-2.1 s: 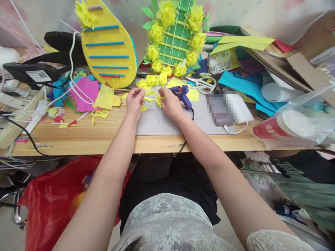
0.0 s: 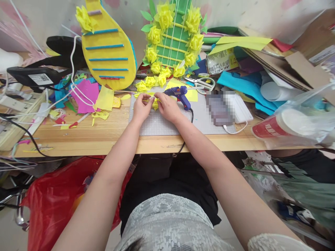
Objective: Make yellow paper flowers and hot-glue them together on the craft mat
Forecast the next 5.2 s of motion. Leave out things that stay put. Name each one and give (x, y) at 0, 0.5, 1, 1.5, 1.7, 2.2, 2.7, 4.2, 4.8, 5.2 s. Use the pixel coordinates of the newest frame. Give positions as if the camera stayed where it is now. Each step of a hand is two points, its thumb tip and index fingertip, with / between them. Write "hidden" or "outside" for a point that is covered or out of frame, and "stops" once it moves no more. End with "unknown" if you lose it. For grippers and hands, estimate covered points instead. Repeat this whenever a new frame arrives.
blue hot glue gun: (180, 94) (180, 94) (180, 94) (180, 94) (180, 94) (180, 94) (180, 94) (189, 86) (188, 87) (182, 92)
yellow paper petal: hidden hidden hidden hidden hidden hidden hidden (132, 97) (132, 93) (142, 96)
left hand: (153, 99)/(150, 98) (147, 103)/(145, 94) (151, 105)/(143, 94) (151, 105)/(144, 93) (152, 105)/(144, 94) (149, 103)/(143, 92) (132, 101)/(133, 99) (135, 101)/(134, 102) (129, 95)/(131, 95) (143, 95)/(143, 96)
right hand: (159, 103)/(152, 97) (156, 107)/(153, 98) (156, 107)/(153, 97) (156, 108)/(152, 98) (156, 108)/(151, 99) (159, 108)/(151, 98) (160, 104)/(153, 100) (182, 92)/(184, 92) (180, 92)/(183, 94) (176, 93)/(177, 102)

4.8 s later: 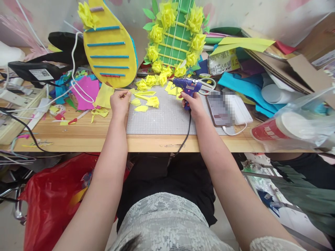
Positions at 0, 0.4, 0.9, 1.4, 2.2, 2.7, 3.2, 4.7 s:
blue hot glue gun: (188, 87) (182, 91) (173, 96) (174, 95) (175, 95) (173, 97) (186, 88) (181, 93)
yellow paper petal: (132, 91) (142, 94) (148, 93) (148, 94) (148, 94) (149, 94) (141, 86) (148, 97)
left hand: (129, 93)/(131, 93) (143, 93)/(143, 94) (146, 96)/(146, 97) (147, 97)/(148, 98) (148, 97)/(148, 98) (147, 96)/(147, 97) (140, 90)/(140, 88) (144, 95)/(141, 95)
right hand: (180, 91)/(183, 94) (176, 93)/(177, 102) (167, 101)/(168, 103) (168, 101)/(169, 103) (169, 100)/(172, 105) (168, 102)/(168, 102) (179, 91)/(180, 99) (156, 102)/(151, 92)

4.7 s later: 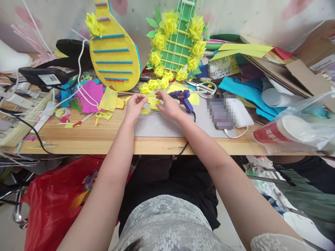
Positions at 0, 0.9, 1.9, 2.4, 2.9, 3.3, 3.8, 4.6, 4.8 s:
left hand: (147, 99)/(144, 98) (152, 100)/(149, 97) (151, 106)/(150, 100) (152, 107)/(151, 100) (153, 108)/(151, 97) (153, 109)/(153, 97) (155, 107)/(153, 98) (156, 106)/(155, 95) (154, 102)/(151, 95)

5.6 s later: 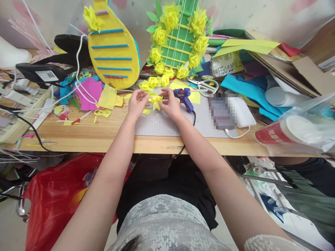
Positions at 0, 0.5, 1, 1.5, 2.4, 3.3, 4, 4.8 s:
blue hot glue gun: (183, 95) (183, 95) (183, 95) (181, 95) (187, 84) (176, 96) (176, 96) (183, 92)
yellow paper petal: hidden (138, 103) (138, 103) (138, 103) (136, 99) (148, 94) (150, 94) (153, 95)
left hand: (148, 96)/(145, 92) (133, 96)/(133, 97) (137, 102)/(134, 102) (136, 98)/(135, 96) (137, 99)/(136, 98) (153, 98)/(146, 93) (153, 99)/(147, 93) (155, 99)/(148, 97)

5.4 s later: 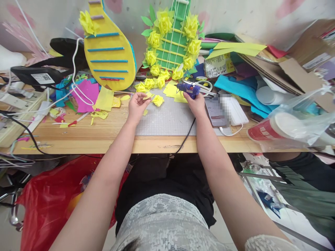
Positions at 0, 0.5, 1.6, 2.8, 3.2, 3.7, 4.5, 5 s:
blue hot glue gun: (189, 89) (183, 95) stops
yellow paper flower: (158, 100) (158, 100) (155, 100) (152, 104) stops
yellow paper petal: (148, 95) (140, 89) (148, 87) (148, 97) (150, 99) hidden hidden hidden
left hand: (151, 100)/(145, 97) (140, 91)/(136, 92) (149, 84)/(145, 79) (148, 102)/(144, 94) (149, 104)/(145, 96) (148, 107)/(145, 97) stops
right hand: (183, 93)/(187, 93) (176, 100)/(180, 98) (153, 103)/(160, 87) (152, 107)/(158, 87) (151, 104)/(156, 86) (149, 102)/(152, 87) stops

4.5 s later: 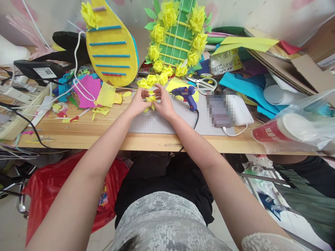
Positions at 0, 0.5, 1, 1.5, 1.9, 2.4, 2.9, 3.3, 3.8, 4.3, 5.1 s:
blue hot glue gun: (187, 94) (187, 94) (187, 94) (187, 94) (187, 94) (187, 94) (185, 93) (188, 90) (169, 89) (162, 89) (161, 87)
yellow paper petal: (137, 101) (137, 101) (137, 101) (137, 101) (137, 101) (137, 101) (137, 101) (137, 99) (139, 92) stops
left hand: (151, 105)/(147, 93) (152, 104)/(147, 92) (152, 98)/(146, 91) (138, 88)/(133, 84) (133, 101)/(132, 100) (134, 102)/(132, 102) (134, 101)/(134, 97) (135, 100)/(134, 100) (138, 95)/(136, 95) (138, 95)/(136, 96) (140, 96)/(138, 97)
right hand: (150, 99)/(153, 84) (151, 99)/(153, 84) (154, 98)/(161, 82) (158, 98)/(161, 84) (162, 91)/(165, 76) (184, 114)/(187, 115) (180, 103)/(185, 98) (182, 96)/(185, 96) (163, 95)/(168, 100) (157, 95)/(162, 97) (155, 94)/(160, 95)

